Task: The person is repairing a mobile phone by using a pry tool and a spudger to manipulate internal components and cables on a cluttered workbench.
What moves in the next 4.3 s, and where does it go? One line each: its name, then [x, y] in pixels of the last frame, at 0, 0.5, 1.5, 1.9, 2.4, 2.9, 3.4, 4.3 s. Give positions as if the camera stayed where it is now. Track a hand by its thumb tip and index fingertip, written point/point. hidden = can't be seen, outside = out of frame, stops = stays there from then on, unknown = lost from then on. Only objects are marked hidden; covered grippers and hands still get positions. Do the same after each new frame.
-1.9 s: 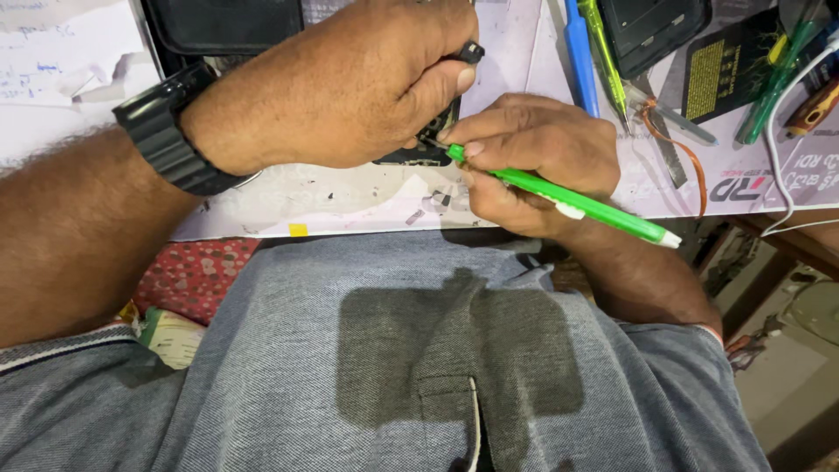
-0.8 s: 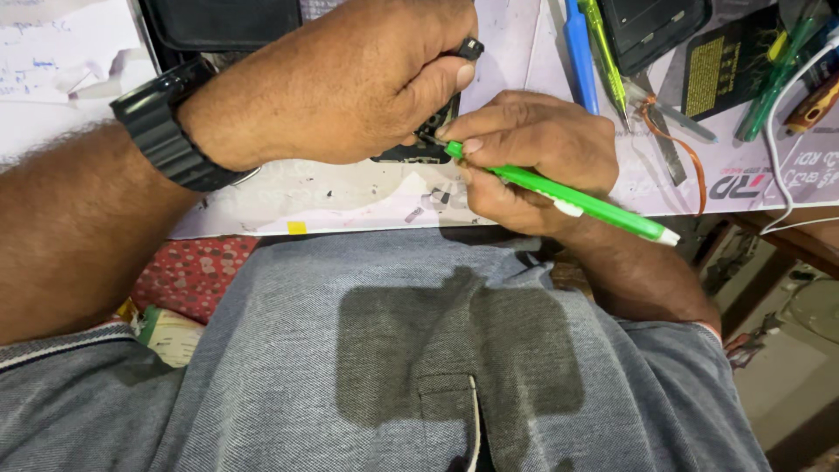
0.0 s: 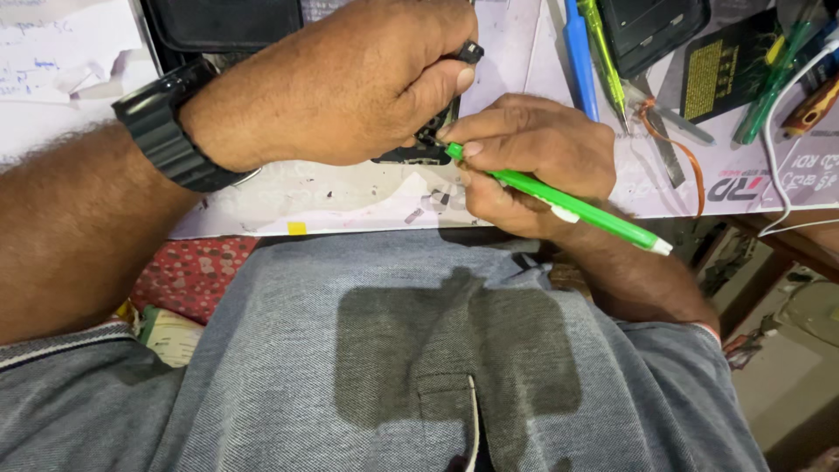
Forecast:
green-handled craft knife: [557, 199] [560, 196] [573, 199] [712, 244] [634, 172] hidden hidden hidden
blue toothbrush: [577, 39] [577, 39] [577, 39] [577, 39] [577, 39] [564, 42] [579, 42] [575, 70]
small black phone board cover: [444, 104] [447, 103] [443, 105] [434, 75] [436, 100] [427, 112] [428, 100] [438, 68]
left hand: [467, 80]/[442, 74] [469, 78]/[446, 68] [477, 67]/[495, 51] [460, 35]/[445, 57] [457, 74]/[451, 61] [461, 86]/[439, 92] [455, 62]/[450, 72] [466, 32]/[444, 19]
right hand: [457, 162]/[479, 151] [456, 162]/[479, 148] [470, 152]/[495, 143] [616, 185]/[664, 165] [618, 130]/[609, 114] [565, 98]/[587, 71] [586, 85]/[597, 41] [573, 93]/[584, 54]

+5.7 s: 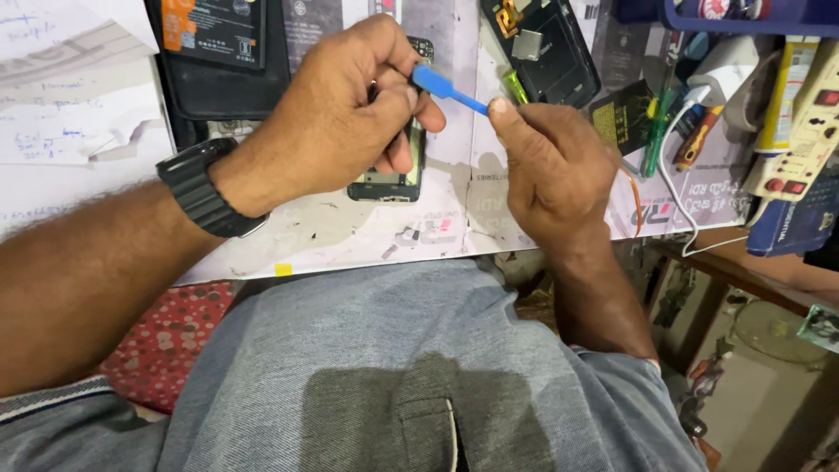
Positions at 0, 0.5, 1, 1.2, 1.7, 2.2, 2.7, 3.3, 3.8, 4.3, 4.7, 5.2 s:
blue toothbrush: [496, 113] [495, 114] [490, 123] [478, 134] [479, 135] [445, 150] [457, 144] [445, 141] [470, 116] [450, 155] [446, 151] [444, 149]
small black phone board cover: [405, 108] [403, 107] [395, 110] [395, 110] [393, 112] [397, 105] [394, 108] [397, 117] stops
left hand: [411, 86]/[416, 82] [403, 75]/[411, 77] [412, 73]/[438, 73] [402, 41]/[441, 78] [391, 24]/[444, 83] [395, 31]/[435, 73] [386, 41]/[434, 78] [384, 39]/[449, 99] [375, 35]/[453, 121] [371, 44]/[448, 110] [383, 45]/[442, 97] [393, 52]/[440, 95]
right hand: [511, 127]/[495, 97] [508, 126]/[498, 104] [502, 133]/[492, 113] [495, 139]/[479, 120] [497, 134]/[478, 121] [476, 156]/[449, 144] [485, 145]/[458, 139] [477, 146]/[451, 139] [500, 120]/[468, 109] [482, 154]/[453, 149] [481, 150]/[451, 147] [485, 143]/[443, 139]

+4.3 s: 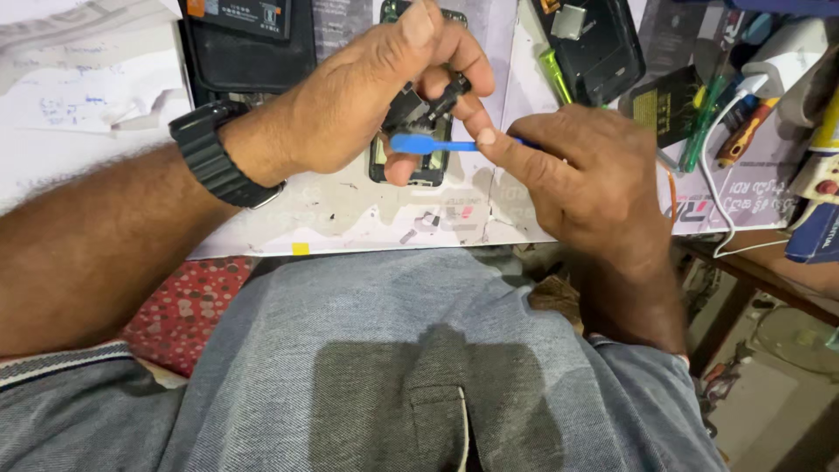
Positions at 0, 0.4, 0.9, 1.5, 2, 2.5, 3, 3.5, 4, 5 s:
blue toothbrush: [484, 146] [479, 140] [477, 138] [466, 122] [466, 124] [511, 132] [520, 112] [532, 113] [553, 107] [546, 112]
small black phone board cover: [423, 108] [426, 101] [424, 104] [422, 101] [424, 103] [439, 124] [425, 122] [429, 127] stops
left hand: [410, 20]/[484, 95] [421, 22]/[478, 80] [431, 29]/[476, 77] [446, 14]/[462, 87] [453, 18]/[465, 89] [471, 66]/[486, 106] [454, 60]/[480, 102] [457, 63]/[481, 107] [459, 69]/[464, 125] [455, 71]/[467, 126]
right hand: [516, 144]/[486, 137] [515, 139]/[484, 135] [521, 131]/[476, 126] [519, 122]/[483, 109] [519, 124]/[474, 115] [537, 123]/[513, 123] [562, 103]/[527, 107] [566, 107]/[533, 103] [573, 100]/[550, 103] [578, 108]/[548, 103]

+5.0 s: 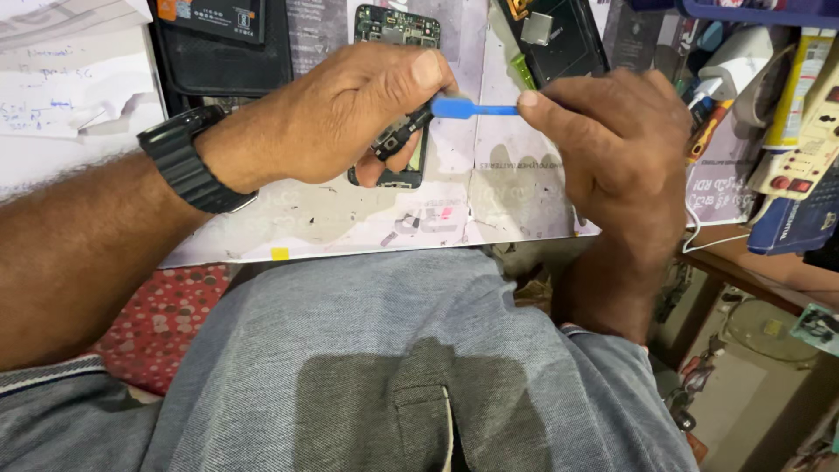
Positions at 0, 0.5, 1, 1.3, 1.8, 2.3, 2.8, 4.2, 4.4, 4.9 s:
blue toothbrush: [520, 110] [480, 127] [478, 126] [462, 130] [474, 127] [504, 109] [501, 111] [466, 111] [474, 105] [470, 122]
small black phone board cover: [404, 128] [402, 118] [401, 116] [403, 115] [404, 116] [399, 125] [392, 125] [392, 127] [396, 126] [394, 115]
left hand: [425, 67]/[441, 126] [418, 59]/[435, 119] [412, 54]/[438, 117] [414, 54]/[439, 117] [416, 56]/[436, 123] [423, 62]/[440, 123] [417, 59]/[422, 127] [386, 43]/[451, 118] [393, 42]/[442, 127] [375, 36]/[444, 101]
right hand: [552, 106]/[522, 101] [515, 121]/[485, 121] [509, 117]/[473, 119] [512, 113]/[480, 122] [510, 125]/[481, 120] [530, 109]/[505, 104] [547, 103]/[512, 97] [496, 111]/[473, 104] [514, 95]/[482, 95] [502, 115]/[463, 114]

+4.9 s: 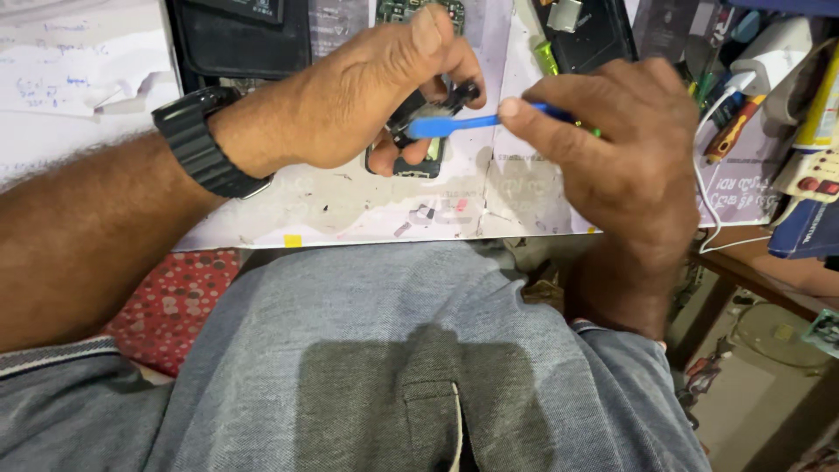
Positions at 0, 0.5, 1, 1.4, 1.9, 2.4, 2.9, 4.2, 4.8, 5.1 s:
blue toothbrush: [499, 119] [508, 119] [488, 127] [495, 103] [504, 94] [492, 127] [526, 109] [503, 119] [492, 97] [474, 132]
left hand: [419, 29]/[473, 98] [430, 39]/[468, 116] [430, 30]/[475, 109] [431, 45]/[475, 118] [426, 33]/[478, 115] [425, 31]/[469, 109] [431, 31]/[464, 121] [429, 36]/[469, 110] stops
right hand: [532, 113]/[494, 111] [538, 98]/[509, 101] [528, 107]/[510, 112] [514, 98]/[483, 95] [545, 95]/[511, 76] [523, 129]/[498, 123] [567, 107]/[540, 100] [540, 110]/[508, 109] [539, 93]/[508, 88] [526, 115]/[496, 116]

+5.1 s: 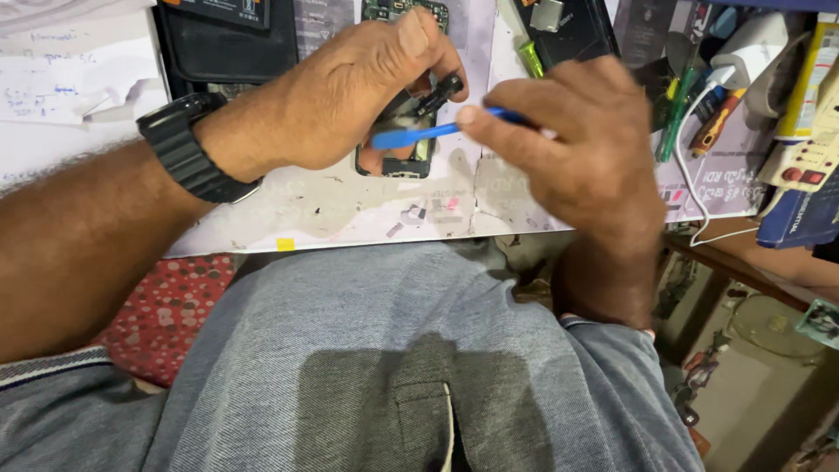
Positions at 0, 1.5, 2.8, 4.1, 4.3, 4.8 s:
blue toothbrush: [460, 126] [540, 123] [533, 111] stops
small black phone board cover: [417, 104] hidden [464, 74] [378, 89] [293, 70] hidden
opened smartphone body: [400, 87] [400, 87] [400, 87] [400, 87] [386, 103] [378, 150]
right hand: [512, 107]/[482, 109] [524, 160]/[543, 135] [461, 104]/[536, 59] [441, 109]/[463, 41] [421, 149]/[426, 35] [398, 185]/[414, 78]

